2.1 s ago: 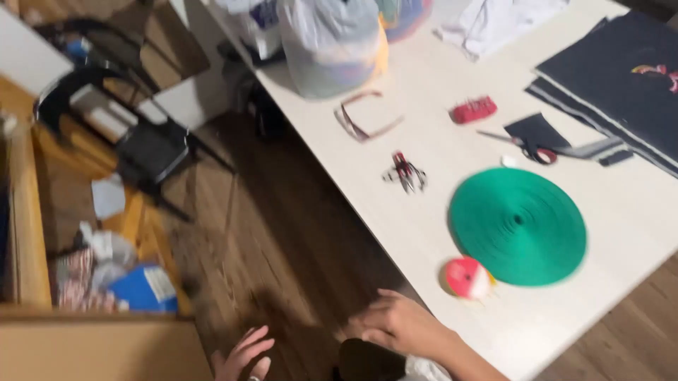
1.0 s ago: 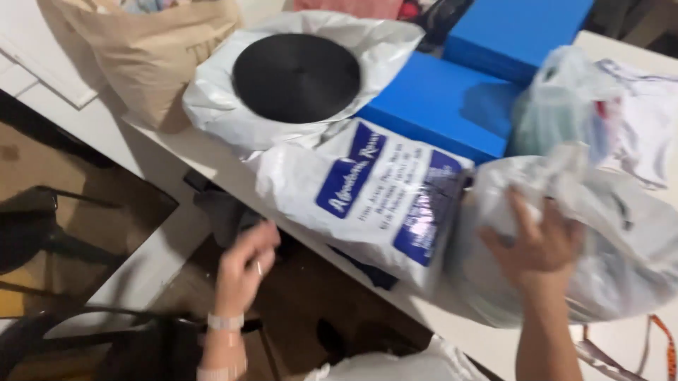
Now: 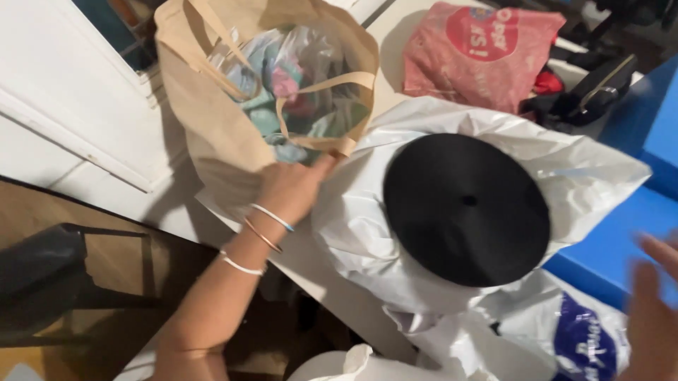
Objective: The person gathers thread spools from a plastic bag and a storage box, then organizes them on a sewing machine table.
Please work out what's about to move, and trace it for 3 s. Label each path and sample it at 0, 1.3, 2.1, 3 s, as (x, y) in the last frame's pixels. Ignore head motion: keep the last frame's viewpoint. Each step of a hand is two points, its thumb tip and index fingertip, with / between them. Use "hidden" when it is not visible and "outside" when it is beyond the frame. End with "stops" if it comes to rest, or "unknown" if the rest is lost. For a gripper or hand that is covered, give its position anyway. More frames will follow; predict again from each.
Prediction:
left hand: (307, 179)/(332, 157) outside outside outside
right hand: (643, 257)/(640, 236) outside outside outside

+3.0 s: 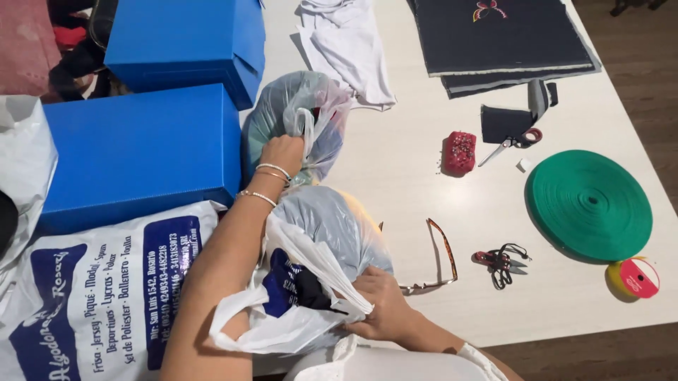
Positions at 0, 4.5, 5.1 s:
white plastic bag with dark fabric: (309, 270) (321, 282) hidden
translucent bag of colorful supplies: (299, 125) (366, 174) hidden
left hand: (294, 151)/(298, 151) outside/(425, 362) outside
right hand: (342, 325)/(340, 300) (577, 371)/(605, 356) outside

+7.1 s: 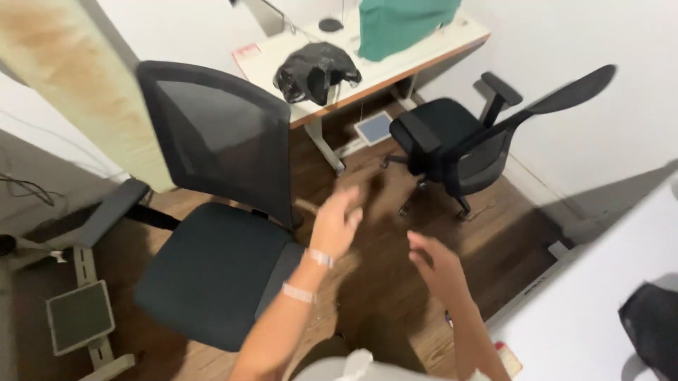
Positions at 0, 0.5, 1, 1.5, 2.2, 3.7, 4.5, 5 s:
black plastic bag: (316, 72) (320, 41) (296, 31) (299, 70) (297, 55) (297, 75) stops
yellow thread spool: hidden hidden (284, 50) (284, 50) (284, 50) (287, 60) (278, 63) (270, 41)
white thread spool: hidden hidden hidden hidden hidden hidden (315, 68) (307, 32)
left hand: (360, 215)/(355, 195) (339, 78)/(312, 87) (281, 53)/(262, 42) (282, 135)/(271, 128) (273, 82)/(274, 82) (282, 96)/(283, 91) (286, 94)/(270, 97) (259, 69)/(258, 75)
right hand: (411, 257)/(408, 238) (370, 82)/(363, 74) (310, 58)/(302, 41) (305, 46)/(307, 61) (295, 49)/(284, 46) (317, 70)/(310, 73) (314, 74)/(316, 66) (314, 34)/(314, 26)

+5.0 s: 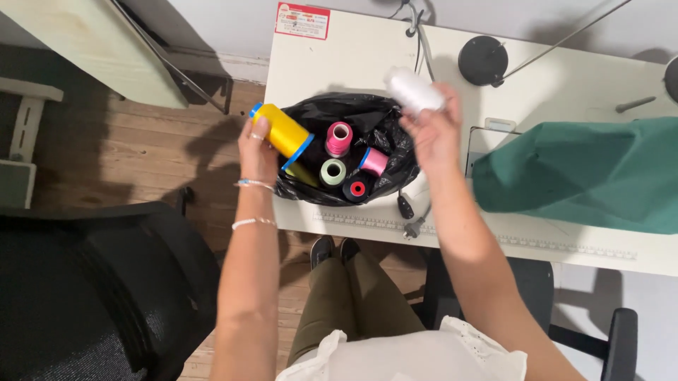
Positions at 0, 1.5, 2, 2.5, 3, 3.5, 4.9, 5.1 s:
yellow thread spool: (282, 131) (257, 339) outside outside outside outside hidden hidden
white thread spool: (414, 92) (306, 267) (265, 329) (243, 342) outside outside outside outside
magenta thread spool: (338, 139) (315, 339) outside outside outside outside outside outside
light pink thread spool: (374, 161) (374, 161) (374, 162) (370, 152) (258, 202) hidden hidden hidden
left hand: (268, 117)/(269, 111) (236, 283)/(292, 256) (157, 364)/(249, 320) outside/(217, 375) outside outside outside outside
right hand: (421, 111)/(439, 87) (314, 342)/(297, 275) (381, 176)/(372, 176) (373, 164)/(369, 133) (269, 276)/(283, 228) outside outside outside

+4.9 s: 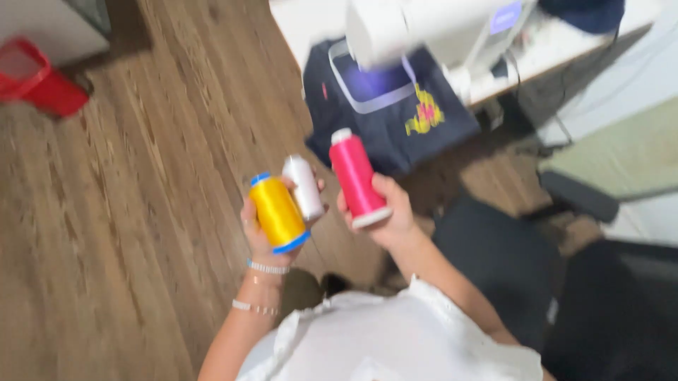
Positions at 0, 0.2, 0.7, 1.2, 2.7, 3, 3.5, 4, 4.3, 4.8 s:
yellow thread spool: (279, 213) (230, 125) outside outside hidden hidden hidden hidden hidden hidden
white thread spool: (303, 187) (237, 76) outside outside hidden hidden hidden hidden hidden hidden
magenta thread spool: (358, 179) (288, 70) outside outside hidden hidden hidden hidden hidden hidden
light pink thread spool: hidden hidden (442, 376) (442, 376) (442, 376) (442, 376) (442, 376) (437, 372) (437, 380) outside
blue plastic spool fragment: hidden hidden outside outside outside outside outside outside (411, 379) outside
left hand: (245, 191)/(290, 181) (207, 109)/(248, 106) outside outside (330, 330)/(329, 312) outside outside (425, 374)/(442, 365) outside/(444, 364) outside
right hand: (373, 170)/(344, 179) (322, 92)/(298, 105) outside (381, 1)/outside outside outside outside outside (403, 379)/(408, 373) outside

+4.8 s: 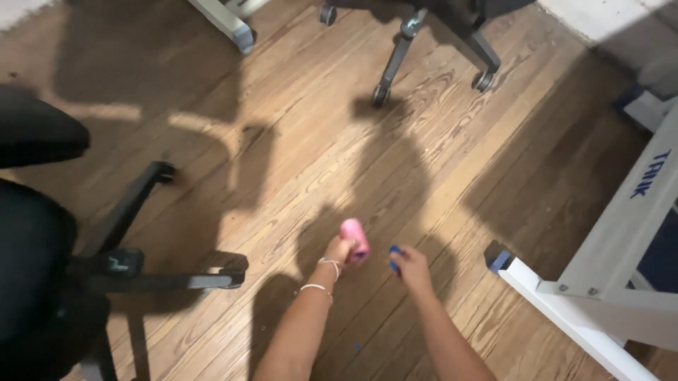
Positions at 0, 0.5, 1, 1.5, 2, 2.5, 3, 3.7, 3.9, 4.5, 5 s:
light pink thread spool: (354, 239) outside hidden hidden hidden hidden hidden hidden hidden hidden hidden
left hand: (357, 240)/(350, 236) outside unknown
right hand: (388, 253)/(391, 246) outside unknown

